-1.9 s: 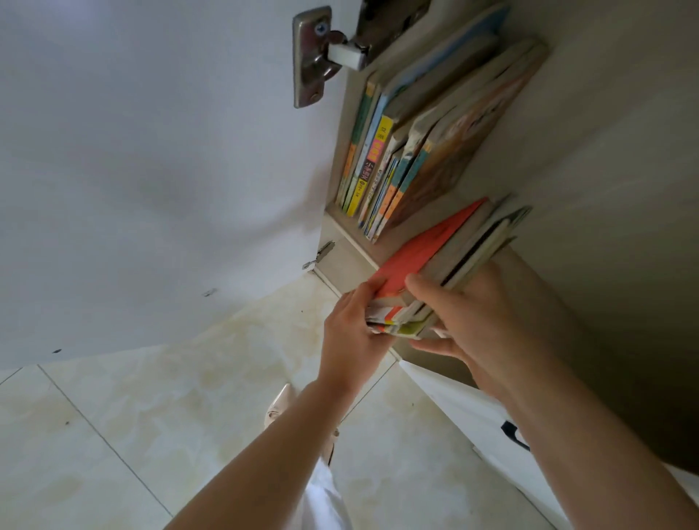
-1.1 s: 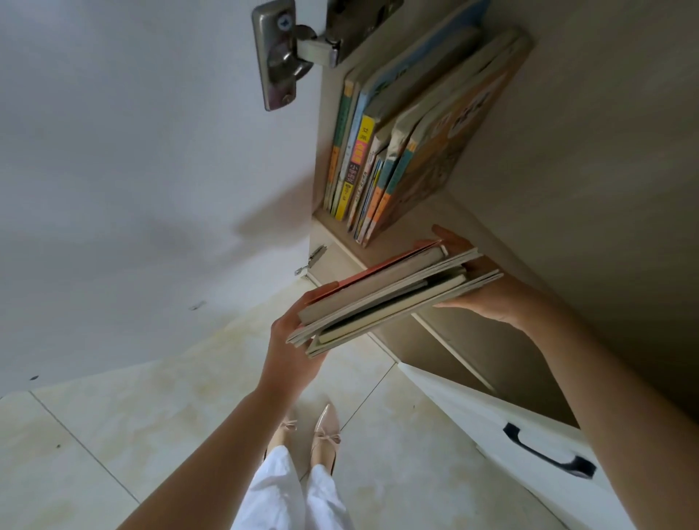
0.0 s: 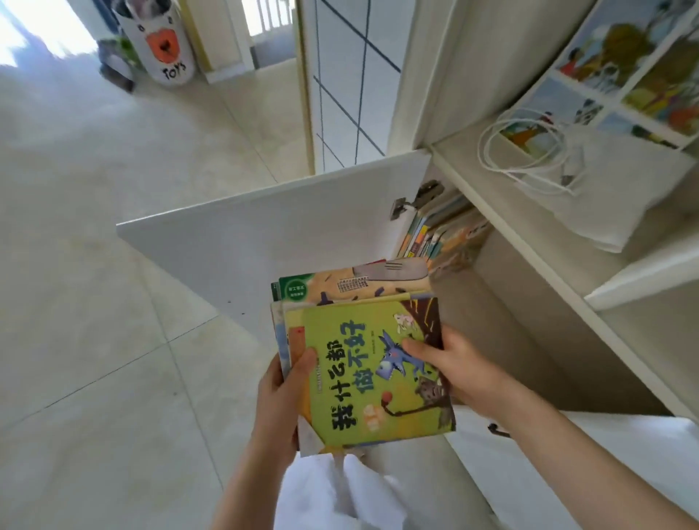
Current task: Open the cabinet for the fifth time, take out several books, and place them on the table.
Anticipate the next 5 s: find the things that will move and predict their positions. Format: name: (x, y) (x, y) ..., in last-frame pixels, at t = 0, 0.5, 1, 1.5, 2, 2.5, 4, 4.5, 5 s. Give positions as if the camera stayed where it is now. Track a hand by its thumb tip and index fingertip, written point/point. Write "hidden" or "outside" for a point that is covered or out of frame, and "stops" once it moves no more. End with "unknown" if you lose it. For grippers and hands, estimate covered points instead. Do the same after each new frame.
stack of picture books with green cover: (366, 361) (141, 517) outside outside hidden hidden hidden hidden hidden
left hand: (313, 356)/(316, 345) outside outside unknown
right hand: (400, 342)/(395, 324) (162, 444)/(176, 385) outside outside unknown

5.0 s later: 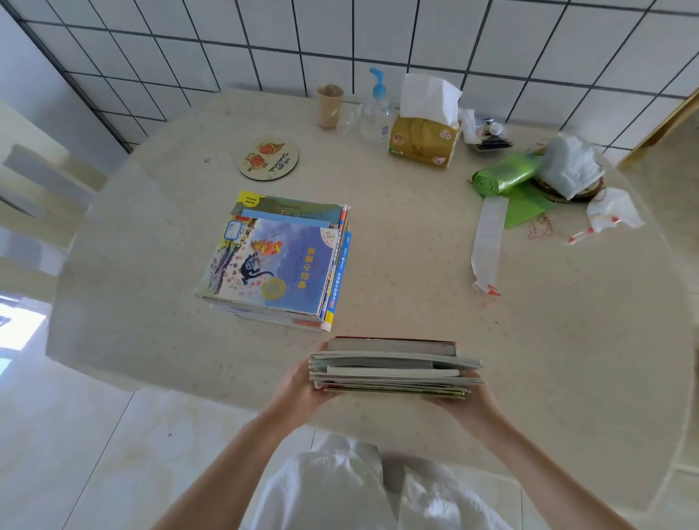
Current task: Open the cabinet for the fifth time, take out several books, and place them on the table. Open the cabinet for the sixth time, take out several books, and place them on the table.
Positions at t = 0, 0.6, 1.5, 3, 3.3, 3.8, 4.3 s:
stack of picture books with green cover: (393, 368) (423, 315) (411, 294) (394, 292) (394, 292) (394, 292) hidden
left hand: (351, 378)/(344, 356) (381, 331)/(370, 301) (375, 306)/(366, 282) (377, 329)/(387, 306) (345, 395)/(369, 382) outside unknown
right hand: (418, 402)/(426, 373) (451, 341)/(451, 328) (431, 304)/(434, 304) (438, 363)/(450, 339) (398, 468)/(414, 445) outside unknown

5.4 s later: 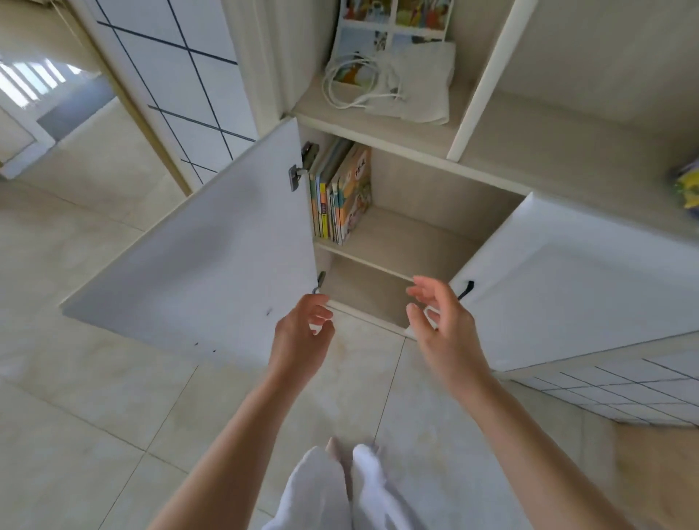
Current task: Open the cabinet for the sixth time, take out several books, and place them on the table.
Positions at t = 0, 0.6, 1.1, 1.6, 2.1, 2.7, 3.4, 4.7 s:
left hand: (323, 323)/(330, 301) (344, 257)/(341, 244) (343, 228)/(331, 206) (350, 229)/(336, 201) (350, 224)/(337, 198) (356, 214)/(343, 200) (354, 217)/(342, 203) (355, 233)/(335, 208)
right hand: (411, 305)/(411, 280) (370, 213)/(370, 214) (338, 165)/(358, 174) (351, 180)/(349, 181) (350, 182)/(347, 183) (350, 183)/(351, 185) (348, 186)/(351, 188) (351, 184)/(368, 175)

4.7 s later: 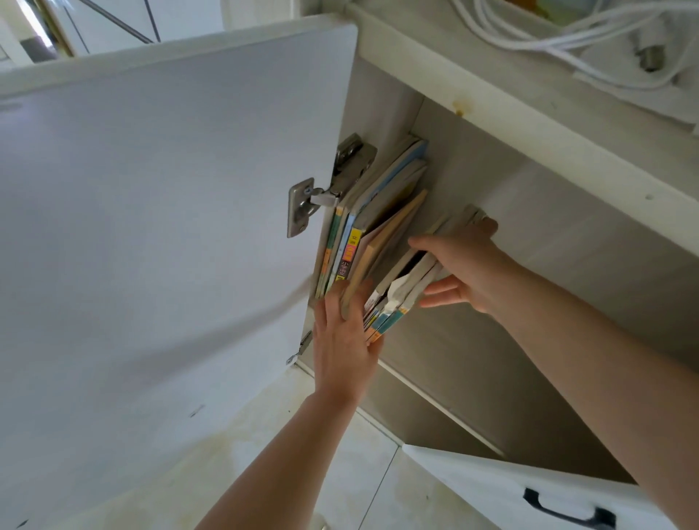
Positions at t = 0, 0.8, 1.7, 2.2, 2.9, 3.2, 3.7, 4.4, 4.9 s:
stack of textbooks with orange cover: (384, 246) (381, 237) (376, 230) (387, 225) (404, 261) (397, 308) (390, 301) (378, 303) (380, 317)
left hand: (385, 331)/(362, 279) (390, 321)/(377, 255) (396, 298)/(364, 259) (394, 290)/(332, 244) (396, 328)/(361, 281) (375, 378)/(347, 314) (358, 373)/(332, 307) (344, 372)/(318, 308) (345, 372)/(316, 310)
right hand: (409, 248)/(443, 238) (379, 207)/(466, 179) (392, 185)/(442, 171) (373, 186)/(422, 186) (395, 224)/(434, 199) (406, 279)/(482, 240) (430, 347)/(430, 282) (438, 342)/(413, 281) (422, 369)/(414, 313)

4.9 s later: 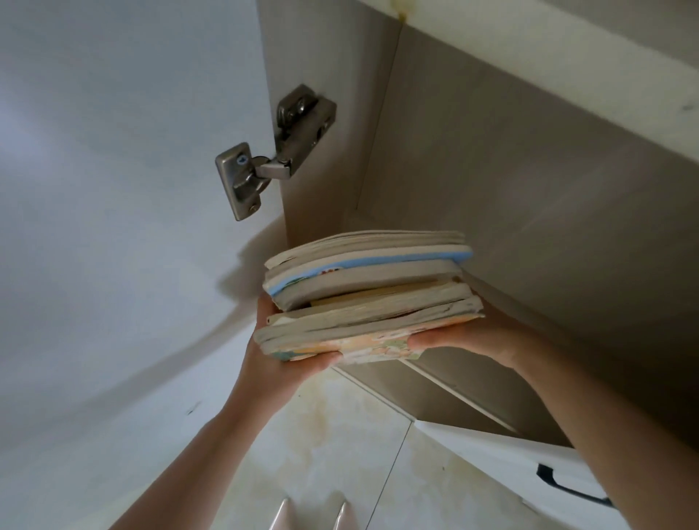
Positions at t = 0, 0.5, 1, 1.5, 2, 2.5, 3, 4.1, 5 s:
stack of textbooks with orange cover: (369, 297) (404, 296) (396, 314) outside hidden hidden hidden hidden hidden
left hand: (335, 359)/(299, 295) (356, 344)/(329, 280) (359, 364)/(340, 309) outside unknown
right hand: (419, 351)/(407, 289) (435, 353)/(430, 307) (430, 382)/(434, 319) outside/(502, 523) unknown

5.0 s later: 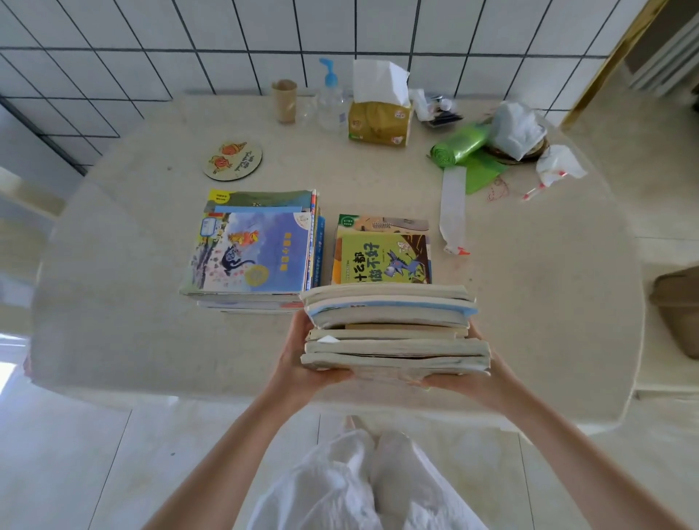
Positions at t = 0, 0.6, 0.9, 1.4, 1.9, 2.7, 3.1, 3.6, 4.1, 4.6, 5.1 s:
stack of textbooks with orange cover: (393, 331) (394, 336) (395, 329) (392, 309) (400, 268) (386, 233) (385, 233) (386, 233) (387, 236) (380, 237) (364, 253)
left hand: (352, 375)/(329, 307) (341, 373)/(327, 317) (344, 367)/(325, 319) (344, 365)/(336, 315) (359, 288)/(341, 261) (352, 245)/(353, 243) (349, 245)/(343, 247) (356, 236)/(323, 224) (359, 239)/(332, 229) (361, 248)/(345, 235) (313, 339)/(321, 319)
right hand: (428, 390)/(438, 317) (431, 396)/(433, 337) (425, 383)/(429, 338) (434, 360)/(438, 311) (451, 272)/(472, 244) (426, 232)/(434, 225) (420, 235)/(429, 217) (413, 235)/(428, 220) (417, 240)/(429, 227) (424, 240)/(435, 226) (407, 359)/(421, 336)

